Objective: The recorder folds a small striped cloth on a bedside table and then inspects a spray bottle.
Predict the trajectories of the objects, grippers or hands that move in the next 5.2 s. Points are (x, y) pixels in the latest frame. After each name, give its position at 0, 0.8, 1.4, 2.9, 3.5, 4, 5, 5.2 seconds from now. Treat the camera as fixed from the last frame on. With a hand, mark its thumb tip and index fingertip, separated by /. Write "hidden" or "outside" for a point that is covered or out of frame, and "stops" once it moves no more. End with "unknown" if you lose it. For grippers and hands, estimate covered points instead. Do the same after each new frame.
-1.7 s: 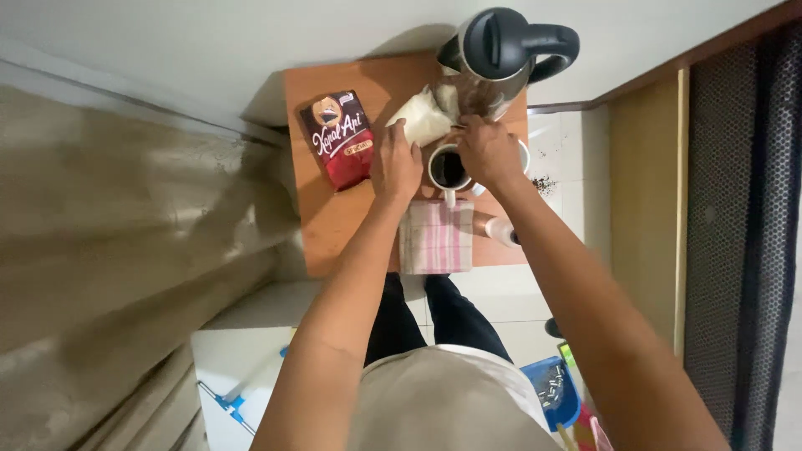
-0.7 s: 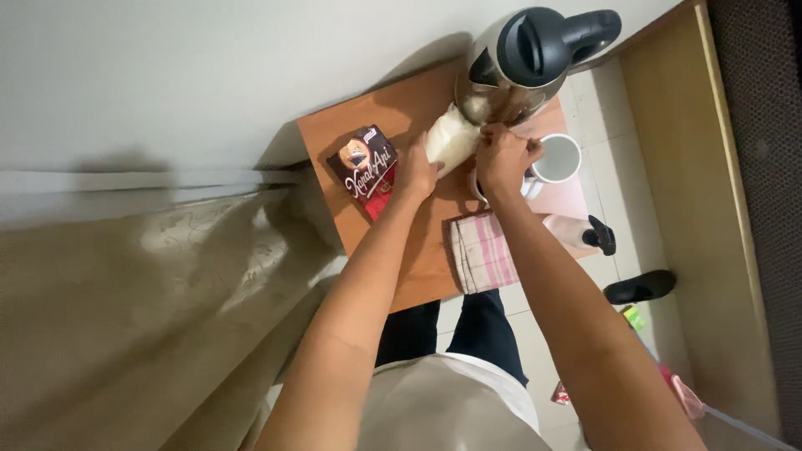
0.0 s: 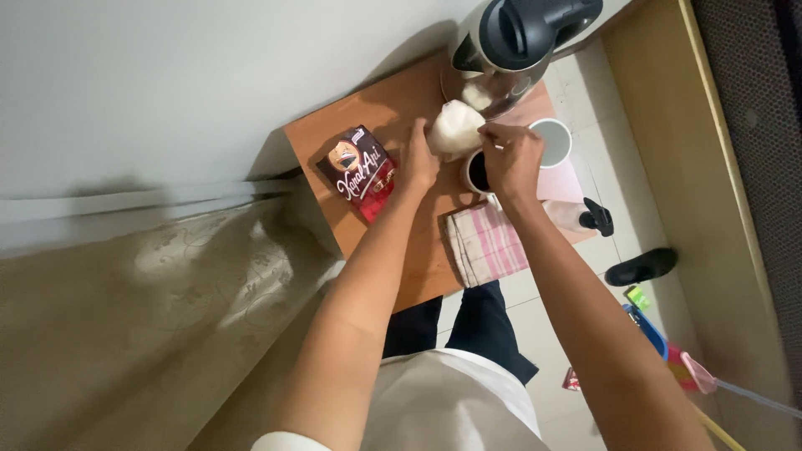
clear bag of white sugar: (455, 129) (460, 130) (471, 119) (471, 119) (471, 119) (441, 142) stops
red and black Kapal Api coffee packet: (360, 173) (360, 173) (351, 171) (370, 163) (388, 111) (414, 97) (423, 73) (424, 73)
left hand: (436, 154)/(425, 120) (440, 161)/(422, 122) (382, 147)/(371, 124) (334, 162)/(331, 156) (344, 95)/(344, 88) (390, 55)/(389, 50) (408, 75)/(403, 56) (419, 86)/(409, 72)
right hand: (486, 135)/(484, 127) (491, 136)/(489, 114) (420, 143)/(410, 127) (394, 159)/(398, 169) (413, 132)/(419, 124) (427, 122)/(432, 121) (433, 117)/(446, 113) (437, 117)/(447, 115)

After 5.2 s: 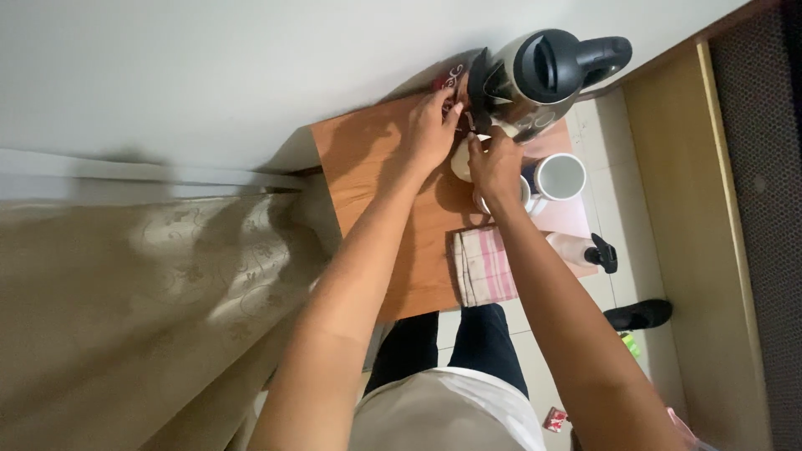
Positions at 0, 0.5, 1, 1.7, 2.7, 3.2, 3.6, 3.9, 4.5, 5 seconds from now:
spray bottle with black nozzle: (575, 249) (575, 249) (575, 249) (575, 249) (575, 249) (575, 249) (575, 249) (575, 249) (554, 246) (550, 245)
left hand: (458, 103)/(450, 89) (459, 127)/(451, 107) (468, 199)/(459, 161) (489, 243)/(464, 208) (483, 281)/(462, 251) (467, 262)/(457, 235) (473, 260)/(456, 236) (475, 261)/(456, 236) (522, 284)/(506, 255) (562, 279)/(541, 242)
right hand: (472, 134)/(480, 134) (477, 148)/(489, 136) (480, 212)/(475, 181) (495, 241)/(503, 206) (486, 278)/(498, 246) (478, 264)/(492, 234) (475, 266)/(488, 236) (478, 267)/(488, 238) (533, 294)/(547, 282) (569, 264)/(583, 248)

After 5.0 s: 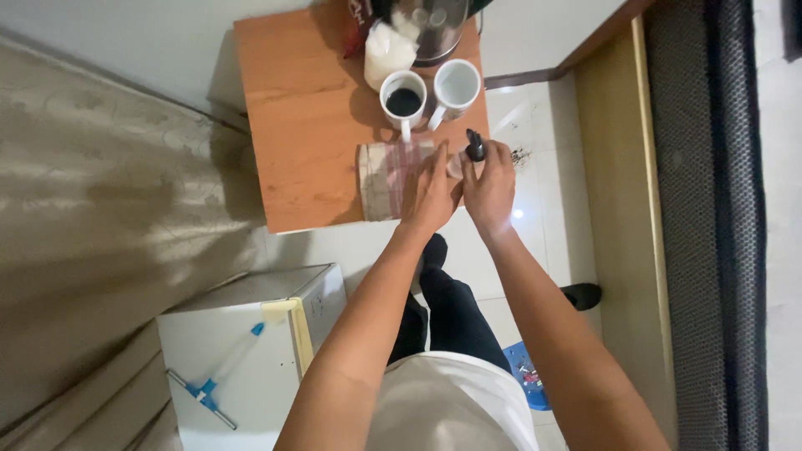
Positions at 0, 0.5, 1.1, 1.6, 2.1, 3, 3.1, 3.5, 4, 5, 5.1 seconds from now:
spray bottle with black nozzle: (464, 162) (464, 144) (389, 123) (335, 118) (312, 117) (285, 106) (281, 105) (278, 111) (280, 116) stops
left hand: (465, 182)/(443, 139) (473, 166)/(445, 120) (401, 144)/(358, 93) (342, 124)/(315, 104) (303, 128)/(296, 115) (271, 116)/(273, 99) (266, 111)/(271, 96) (267, 118)/(276, 115) (268, 121)/(273, 116) (271, 125)/(277, 118) (270, 126)/(274, 111)
right hand: (465, 156)/(478, 141) (462, 136)/(473, 130) (372, 128)/(377, 77) (309, 107)/(314, 67) (263, 106)/(275, 71) (229, 98)/(243, 67) (224, 98)/(239, 58) (221, 104)/(238, 73) (224, 112)/(241, 77) (229, 117)/(246, 78) (229, 121)/(249, 78)

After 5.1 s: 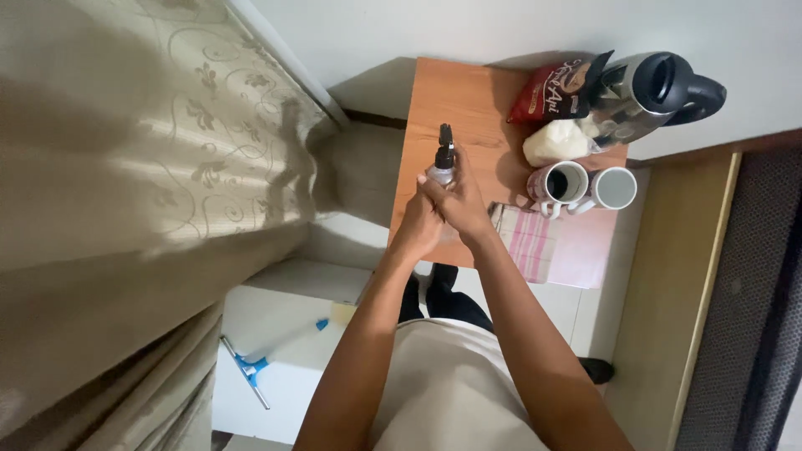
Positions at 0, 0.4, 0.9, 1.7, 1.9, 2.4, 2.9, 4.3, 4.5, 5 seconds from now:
spray bottle with black nozzle: (441, 175) (443, 184) (448, 195) (455, 198) (457, 199) (458, 195) (450, 193) (463, 187) (471, 188) (485, 193)
left hand: (447, 191)/(445, 172) (448, 198)/(443, 178) (457, 209)/(452, 186) (464, 214)/(457, 194) (463, 215)/(458, 203) (462, 212)/(458, 187) (453, 206)/(450, 188) (466, 201)/(464, 176) (479, 203)/(475, 181) (490, 211)/(487, 199)
right hand: (420, 180)/(442, 143) (422, 189)/(442, 151) (428, 202)/(445, 165) (436, 208)/(453, 166) (438, 209)/(457, 168) (437, 201)/(455, 166) (428, 197)/(451, 160) (442, 187)/(468, 157) (449, 190)/(475, 159) (465, 196)/(489, 166)

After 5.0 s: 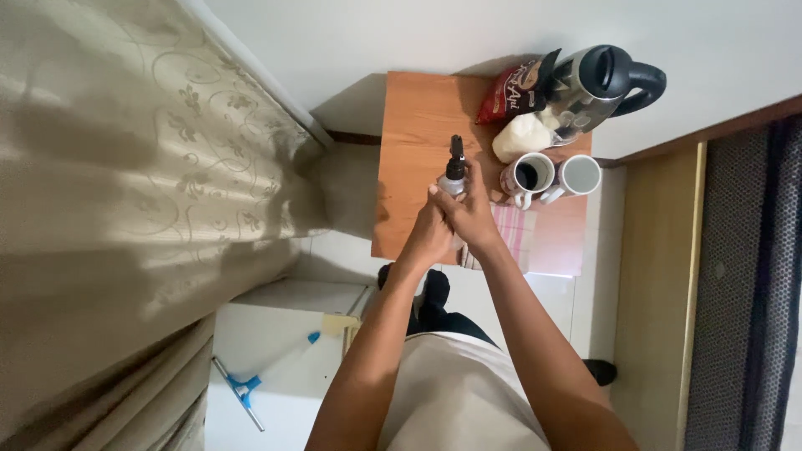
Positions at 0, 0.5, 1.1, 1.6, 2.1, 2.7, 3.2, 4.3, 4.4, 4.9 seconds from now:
spray bottle with black nozzle: (452, 185) (466, 189) (476, 201) (479, 206) (476, 211) (463, 220) (447, 224) (446, 231) stops
left hand: (459, 203)/(458, 192) (476, 205)/(470, 187) (492, 224)/(481, 195) (487, 223)/(483, 205) (482, 230)/(481, 210) (468, 238)/(465, 215) (449, 245)/(454, 225) (443, 250)/(450, 232) (444, 248)/(449, 233) (453, 250)/(452, 232)
right hand: (432, 189)/(452, 159) (447, 194)/(470, 156) (456, 206)/(479, 168) (460, 213)/(482, 171) (455, 216)/(476, 179) (442, 222)/(473, 183) (424, 227)/(451, 191) (424, 231)/(457, 199) stops

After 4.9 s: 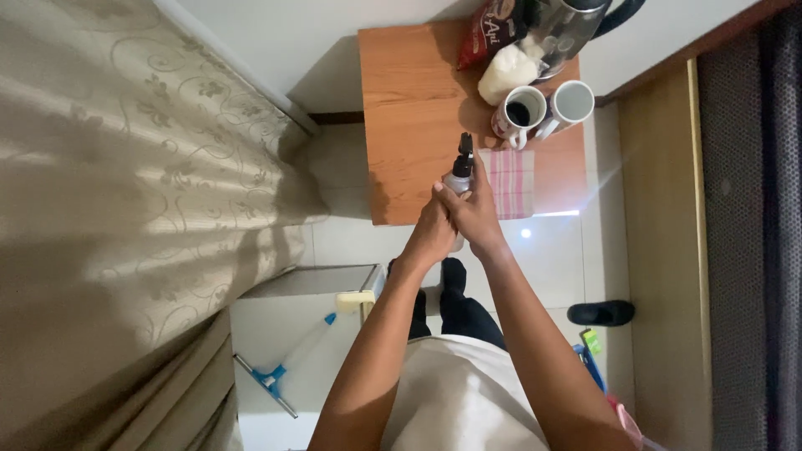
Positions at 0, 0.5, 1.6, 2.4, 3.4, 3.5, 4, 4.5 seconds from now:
spray bottle with black nozzle: (459, 183) (464, 186) (473, 188) (468, 188) (449, 185) (446, 185) (439, 191) (432, 192)
left hand: (465, 201)/(461, 184) (469, 201)/(467, 187) (484, 203)/(476, 185) (479, 199)/(469, 176) (460, 199)/(454, 183) (459, 200)/(454, 184) (450, 206)/(444, 192) (441, 204)/(436, 187)
right hand: (435, 186)/(464, 148) (442, 190)/(469, 148) (454, 199)/(466, 155) (448, 198)/(458, 155) (429, 194)/(440, 156) (427, 194)/(440, 156) (419, 198)/(433, 162) (410, 197)/(429, 162)

